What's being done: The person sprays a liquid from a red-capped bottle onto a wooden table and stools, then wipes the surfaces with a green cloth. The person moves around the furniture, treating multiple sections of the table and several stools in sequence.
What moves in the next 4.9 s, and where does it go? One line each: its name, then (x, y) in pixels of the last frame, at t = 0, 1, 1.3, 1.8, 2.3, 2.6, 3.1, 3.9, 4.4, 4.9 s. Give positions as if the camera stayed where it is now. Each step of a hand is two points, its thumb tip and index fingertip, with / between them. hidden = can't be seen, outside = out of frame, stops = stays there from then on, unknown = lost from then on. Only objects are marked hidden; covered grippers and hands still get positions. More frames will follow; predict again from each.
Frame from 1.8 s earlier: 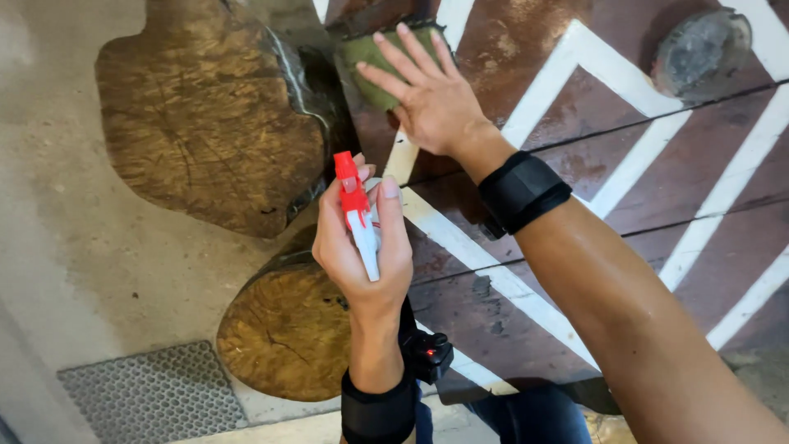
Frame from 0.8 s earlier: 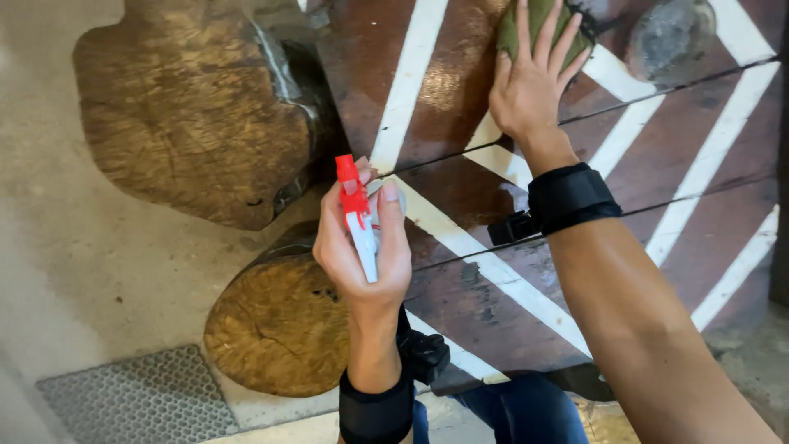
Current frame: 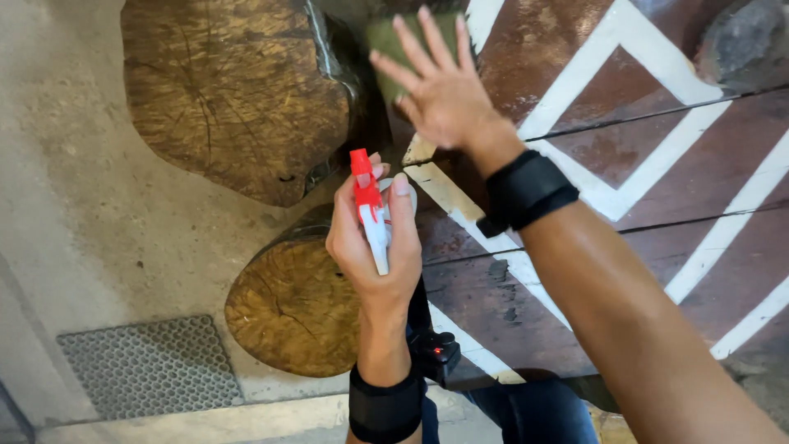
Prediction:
white spray bottle with red nozzle: (374, 207) (445, 239) (414, 247) (411, 255) (454, 273) (481, 320) (522, 392) (496, 390) (457, 427) (418, 397)
green cloth: (413, 52) (626, 66) (520, 89) (433, 171) (618, 101) (644, 116) (719, 235) (710, 342) (662, 192) (564, 139)
left hand: (401, 181)/(371, 163) (478, 216)/(452, 194) (442, 222)/(416, 203) (435, 229)/(411, 215) (483, 253)/(460, 229) (511, 300)/(493, 278) (563, 382)/(542, 358) (533, 386)/(499, 383) (482, 408)/(470, 396) (441, 377)/(423, 361)
right hand: (396, 101)/(371, 54) (577, 97)/(609, 39) (478, 122)/(484, 66) (429, 213)/(403, 181) (587, 137)/(602, 85) (644, 131)/(663, 107) outside/(754, 192) outside/(745, 312) (662, 182)/(676, 160) (525, 152)/(542, 107)

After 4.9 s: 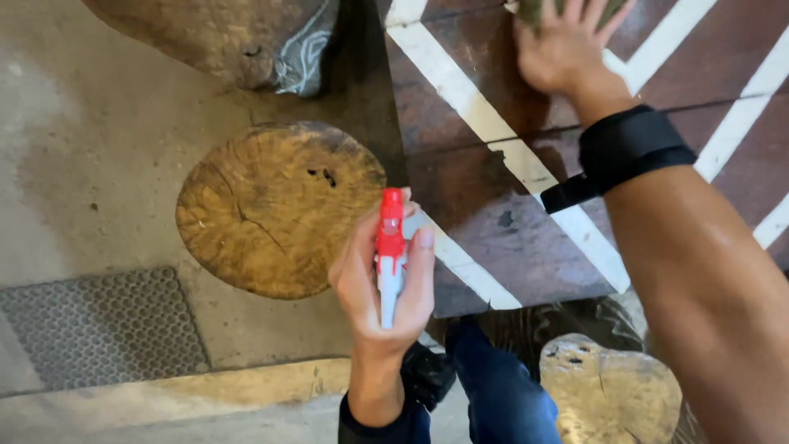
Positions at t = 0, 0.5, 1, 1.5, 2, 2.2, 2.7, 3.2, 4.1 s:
white spray bottle with red nozzle: (392, 252) (394, 231) (459, 223) (476, 149) (378, 198) (365, 213) (433, 236) (453, 243) (364, 299)
green cloth: (565, 10) (417, 60) (551, 36) (655, 61) (505, 92) (447, 131) (466, 137) (631, 119) (452, 157)
left hand: (421, 229)/(399, 204) (427, 205)/(398, 182) (492, 196)/(464, 168) (521, 128)/(491, 96) (422, 172)/(390, 145) (405, 189)/(374, 164) (471, 217)/(446, 194) (493, 225)/(465, 200) (394, 277)/(373, 260)
right hand: (521, 25)/outside (398, 117)/(369, 65) (518, 78)/(518, 12) (619, 63)/(642, 23) (461, 123)/(470, 64) (416, 175)/(403, 120) (459, 192)/(440, 139) (604, 134)/(621, 88) (424, 199)/(412, 145)

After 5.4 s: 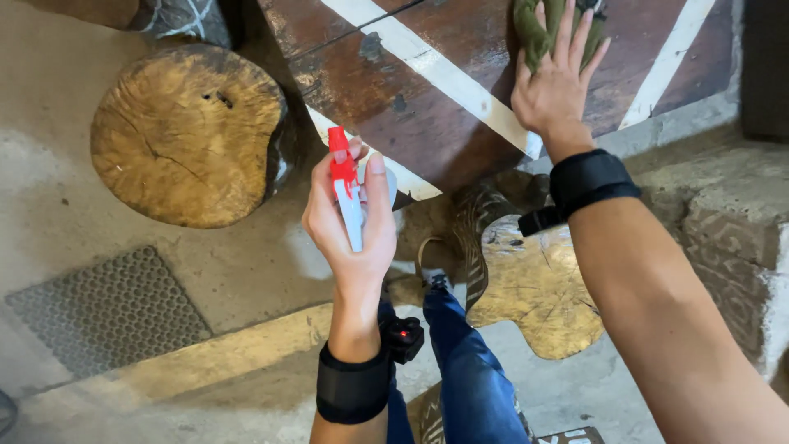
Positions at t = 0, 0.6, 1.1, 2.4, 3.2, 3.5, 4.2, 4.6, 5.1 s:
white spray bottle with red nozzle: (350, 185) (290, 213) (300, 235) (337, 256) (269, 280) (262, 323) hidden hidden hidden
green cloth: (555, 31) (390, 109) (357, 160) (469, 134) (364, 185) (371, 237) outside hidden hidden
left hand: (376, 160)/(353, 148) (307, 190)/(288, 176) (321, 211)/(305, 199) (355, 232)/(345, 221) (286, 256)/(269, 240) (279, 297)/(267, 279) unknown
right hand: (526, 58)/(541, 3) (367, 152)/(357, 99) (363, 199)/(329, 159) (437, 170)/(448, 123) (358, 242)/(338, 206) (378, 258)/(368, 238) outside unknown

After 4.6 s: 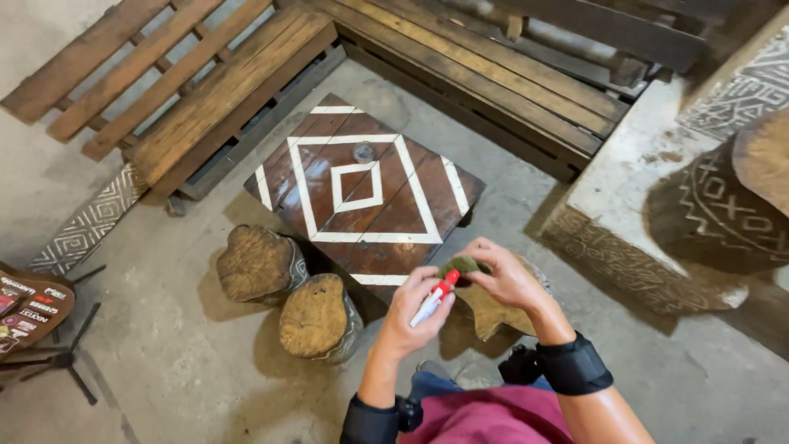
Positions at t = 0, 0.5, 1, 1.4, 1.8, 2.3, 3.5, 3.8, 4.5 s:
white spray bottle with red nozzle: (434, 300) (559, 254) (564, 245) (479, 231) (474, 232) (537, 191) (519, 130) (511, 89) (524, 80)
green cloth: (461, 268) (553, 217) (610, 191) (647, 193) (643, 179) (619, 131) (544, 57) (526, 15) outside
left hand: (451, 300)/(444, 287) (575, 255)/(567, 238) (580, 234)/(572, 216) (492, 220)/(486, 207) (484, 221)/(480, 207) (544, 180)/(534, 167) (517, 119)/(502, 113) (506, 78)/(490, 74) (521, 66)/(506, 60)
right hand: (463, 277)/(455, 267) (576, 207)/(520, 235) (634, 200)/(606, 184) (665, 210)/(642, 188) (662, 196)/(645, 180) (641, 140)/(622, 125) (555, 57)/(539, 59) (541, 18)/(524, 18) outside

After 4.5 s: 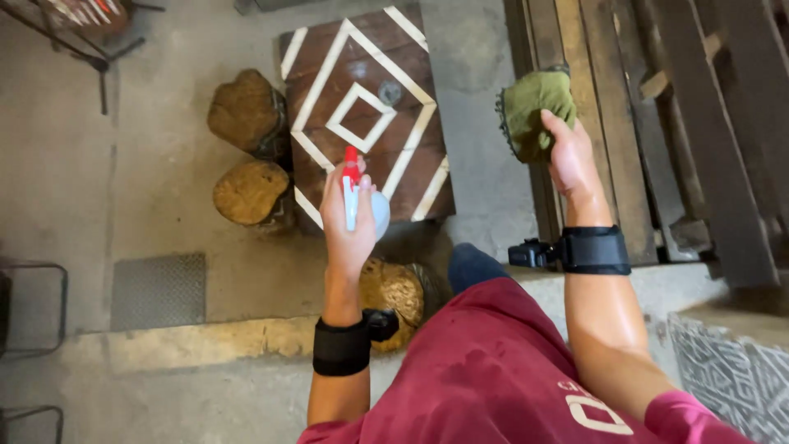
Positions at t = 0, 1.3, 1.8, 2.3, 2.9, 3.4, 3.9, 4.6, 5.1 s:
white spray bottle with red nozzle: (357, 194) (370, 32) (362, 74) (357, 105) (346, 111) (345, 115) (382, 102) (402, 90) (397, 92)
green cloth: (536, 113) (485, 17) (451, 73) (424, 97) (382, 97) (388, 90) (437, 104) (449, 107) (443, 88)
round glass ashtray: (390, 92) (390, 92) (390, 92) (390, 92) (361, 96) (346, 95) stops
left hand: (366, 179)/(362, 162) (372, 18)/(364, 12) (363, 65)/(354, 59) (361, 100)/(354, 96) (350, 106)/(344, 102) (351, 112)/(343, 103) (386, 98)/(382, 94) (409, 83)/(403, 95) (405, 85)/(400, 97)
right hand: (545, 111)/(536, 95) (493, 5)/(481, 13) (454, 61)/(449, 70) (424, 87)/(424, 94) (378, 88)/(379, 96) (390, 84)/(392, 83) (442, 99)/(441, 96) (457, 104)/(455, 101) (447, 85)/(447, 84)

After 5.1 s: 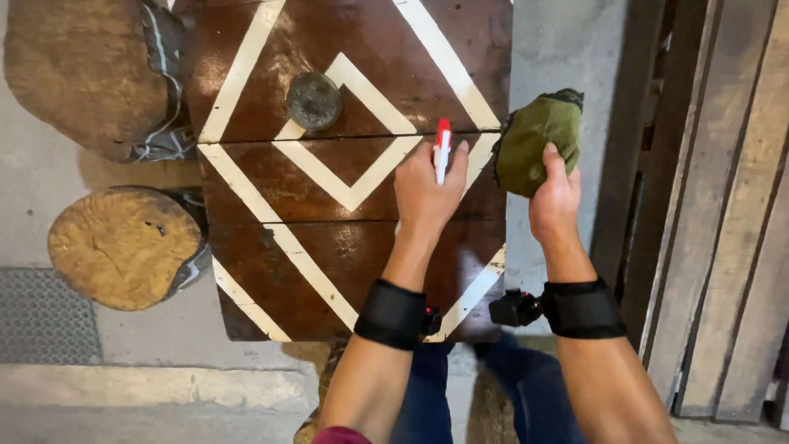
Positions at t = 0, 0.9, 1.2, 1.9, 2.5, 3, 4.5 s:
white spray bottle with red nozzle: (440, 154) (429, 165) (388, 154) (374, 157) (405, 157) (362, 188) (370, 194)
green cloth: (538, 142) (500, 12) (495, 4) (380, 14) (471, 5) (482, 29) (500, 73)
left hand: (463, 145)/(444, 163) (451, 154)/(435, 134) (412, 145)/(393, 123) (391, 145)/(375, 126) (423, 147)/(409, 126) (381, 178)/(365, 157) (391, 188)/(379, 161)
right hand: (553, 146)/(546, 129) (485, 26)/outside (456, 3)/outside (354, 45)/(343, 8) (438, 21)/outside (449, 41)/(471, 3) (469, 94)/(496, 54)

